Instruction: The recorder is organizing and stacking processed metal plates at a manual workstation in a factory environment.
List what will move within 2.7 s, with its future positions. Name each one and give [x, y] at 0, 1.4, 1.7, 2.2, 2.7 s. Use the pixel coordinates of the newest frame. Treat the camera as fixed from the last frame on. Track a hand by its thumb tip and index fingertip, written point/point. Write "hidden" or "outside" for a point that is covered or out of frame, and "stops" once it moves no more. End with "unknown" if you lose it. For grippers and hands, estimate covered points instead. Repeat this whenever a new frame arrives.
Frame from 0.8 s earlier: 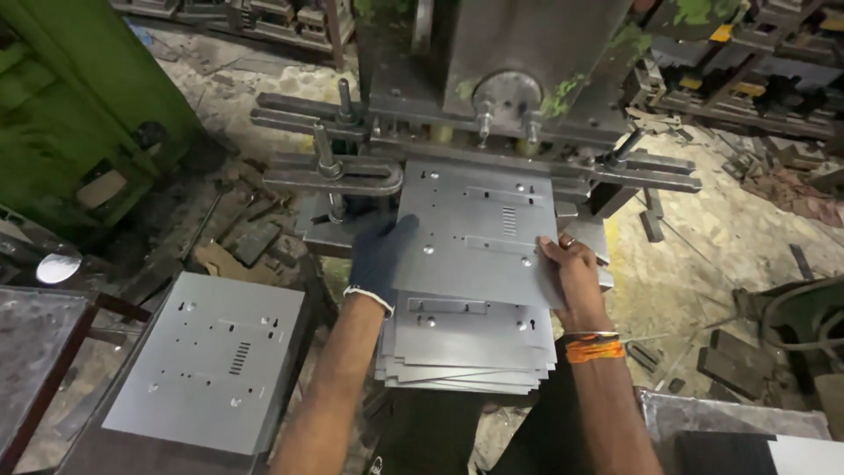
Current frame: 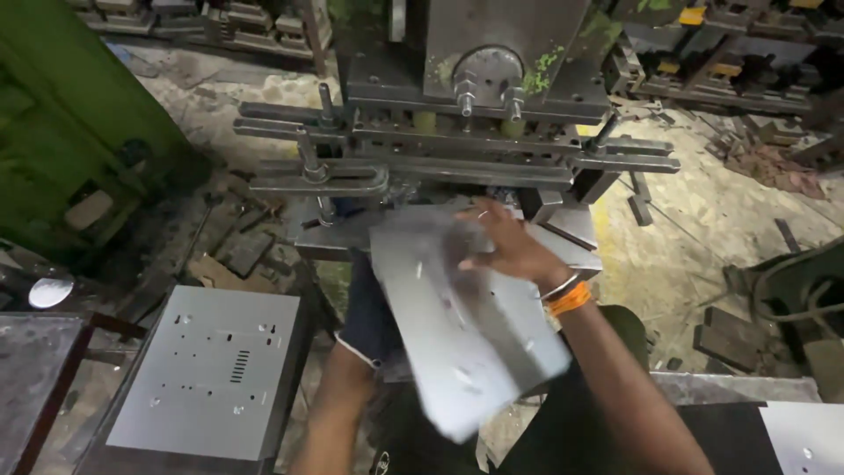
perforated metal plate: [464, 317] [460, 222] [460, 224] [453, 270] [453, 270]
left hand: [355, 251]/[414, 249] [348, 231]/[361, 232] [301, 246]/[320, 250] [139, 341]/[114, 359] [167, 379]/[118, 408]
right hand: [461, 267]/[456, 216] [514, 218]/[513, 210] [517, 219]/[513, 217] [351, 312]/[346, 293] [235, 419]/[236, 397]

